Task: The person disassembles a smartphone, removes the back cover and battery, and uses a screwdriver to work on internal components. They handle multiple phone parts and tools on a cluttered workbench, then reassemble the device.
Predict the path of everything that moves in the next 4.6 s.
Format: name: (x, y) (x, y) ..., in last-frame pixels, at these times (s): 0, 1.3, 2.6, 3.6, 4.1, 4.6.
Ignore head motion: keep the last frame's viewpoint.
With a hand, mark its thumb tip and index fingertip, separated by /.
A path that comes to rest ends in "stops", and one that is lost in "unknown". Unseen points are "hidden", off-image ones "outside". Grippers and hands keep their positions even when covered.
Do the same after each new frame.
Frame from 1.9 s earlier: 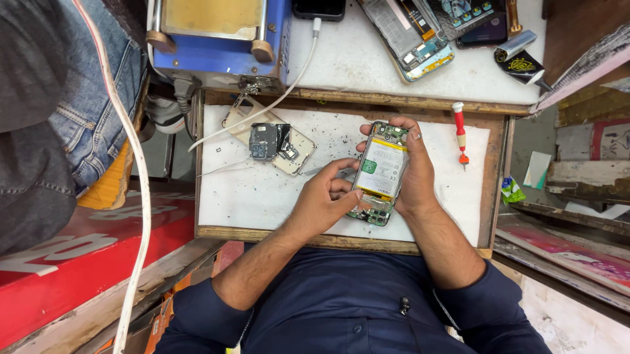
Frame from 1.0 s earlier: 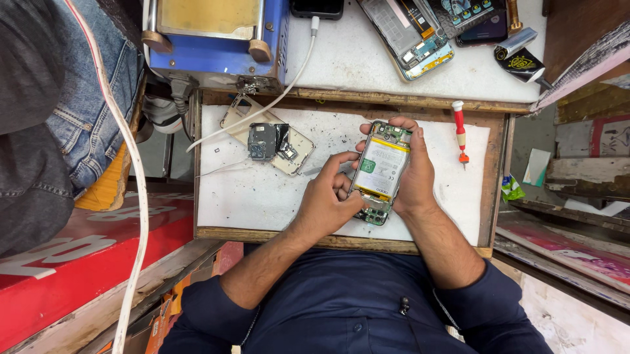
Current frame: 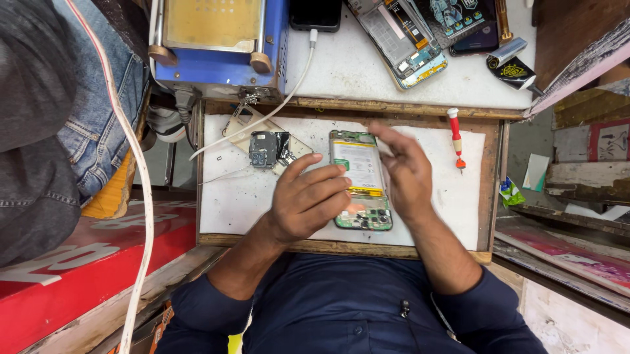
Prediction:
opened smartphone with exposed battery: (359, 180) (351, 141) (363, 150) (376, 212) (368, 182) (366, 185)
curved metal tweezers: (224, 174) (224, 174) (224, 174) (224, 174) (233, 178) (337, 218)
left hand: (354, 203)/(346, 198) (356, 172)/(354, 118) (372, 189)/(366, 128) (349, 241)/(359, 182) (233, 185)/(228, 175) (326, 230)/(340, 211)
right hand: (385, 156)/(381, 129) (364, 181)/(359, 147) (385, 156)/(380, 141) (407, 213)/(401, 208) (384, 187)/(391, 181) (377, 192)/(381, 182)

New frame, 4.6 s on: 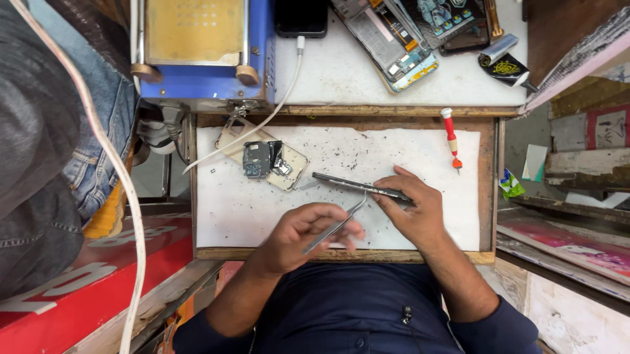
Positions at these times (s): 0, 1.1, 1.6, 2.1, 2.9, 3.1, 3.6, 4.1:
curved metal tweezers: (335, 227) (344, 221) (363, 206) stops
left hand: (325, 238)/(338, 219) (356, 217)/(356, 200) (361, 220)/(359, 209) (364, 221)/(363, 210) (361, 222)/(361, 210) (362, 223)/(361, 211) (362, 226)/(361, 215) (363, 223)/(363, 210)

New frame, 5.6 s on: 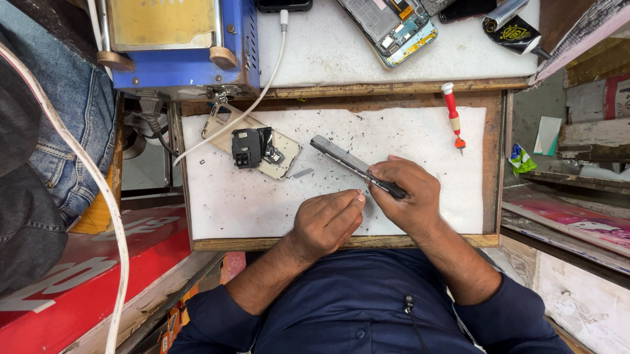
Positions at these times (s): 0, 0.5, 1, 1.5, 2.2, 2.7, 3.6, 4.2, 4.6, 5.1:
opened smartphone with exposed battery: (358, 167) (358, 168) (358, 167) (358, 167) (359, 167) (359, 166) (355, 191) (368, 173) (363, 187) (371, 183)
curved metal tweezers: (364, 191) (364, 191) (364, 191) (364, 190) (365, 190) (364, 189) (272, 200) (312, 196) (327, 161) (296, 152)
left hand: (362, 209)/(362, 197) (363, 210)/(362, 198) (362, 210)/(361, 197) (361, 208)/(361, 196) (362, 208)/(361, 197) (362, 207)/(361, 195) (303, 192)/(296, 172) (334, 191)/(324, 174) (354, 163)/(344, 148) (313, 139)/(312, 128)
right hand: (370, 183)/(378, 178) (370, 183)/(376, 178) (369, 183)/(376, 177) (369, 183)/(376, 178) (370, 181)/(376, 176) (370, 181)/(376, 176) (383, 184)/(385, 193) (376, 186)/(375, 168) (373, 198)/(367, 176) (385, 192)/(376, 171)

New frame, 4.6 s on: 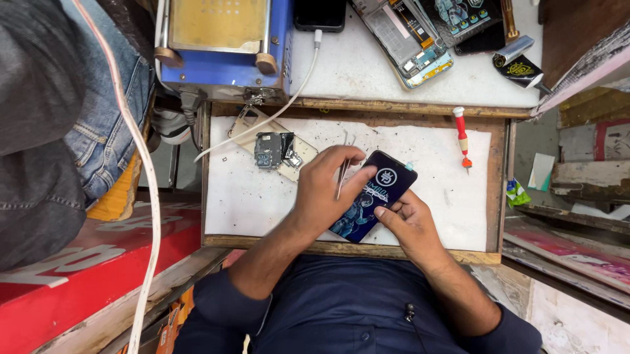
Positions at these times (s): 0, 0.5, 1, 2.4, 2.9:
opened smartphone with exposed battery: (372, 198) (379, 196) (380, 196) (323, 199) (371, 208)
curved metal tweezers: (342, 169) (314, 158) (334, 176) (269, 225) (317, 224)
left hand: (367, 172)/(359, 158) (331, 148)/(331, 137) (348, 159)/(347, 151) (289, 207)/(296, 195) (337, 224)/(347, 208)
right hand: (379, 210)/(374, 189) (391, 205)/(384, 184) (391, 205)/(383, 186) (372, 183)/(367, 152) (385, 208)/(385, 199)

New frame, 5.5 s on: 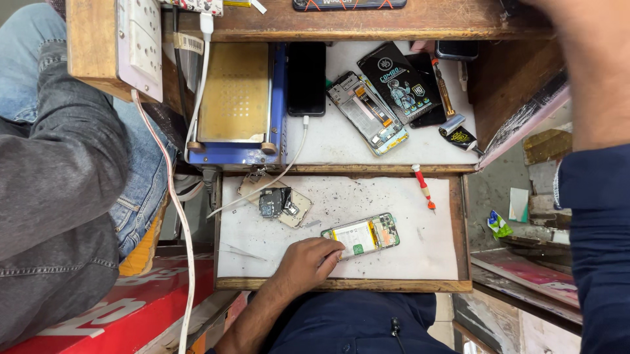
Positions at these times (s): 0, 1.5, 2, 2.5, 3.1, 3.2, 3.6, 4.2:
small clear plastic box: hidden hidden hidden hidden (347, 126) (348, 150) (331, 176) (361, 62)
left hand: (339, 254)/(340, 247) (338, 258)/(338, 251) (340, 258)/(341, 251) (326, 259)/(328, 251) (318, 231)/(324, 221) (319, 218)/(323, 204) (318, 182)/(317, 172) (340, 82)/(341, 72)

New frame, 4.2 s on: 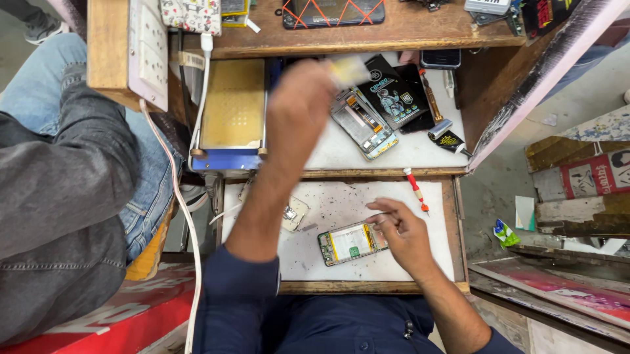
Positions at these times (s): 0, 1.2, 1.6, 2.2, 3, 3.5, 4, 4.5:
small plastic parts box with white printed label: (487, 5) hidden hidden hidden (368, 186) (334, 221) (328, 222) (329, 221)
left hand: (330, 91)/(329, 81) (320, 243)/(323, 234) (320, 247)/(323, 237) (325, 249)/(329, 240) (359, 211)/(356, 193) (322, 225)/(333, 210) (334, 239)/(318, 199) (328, 236)/(321, 202)

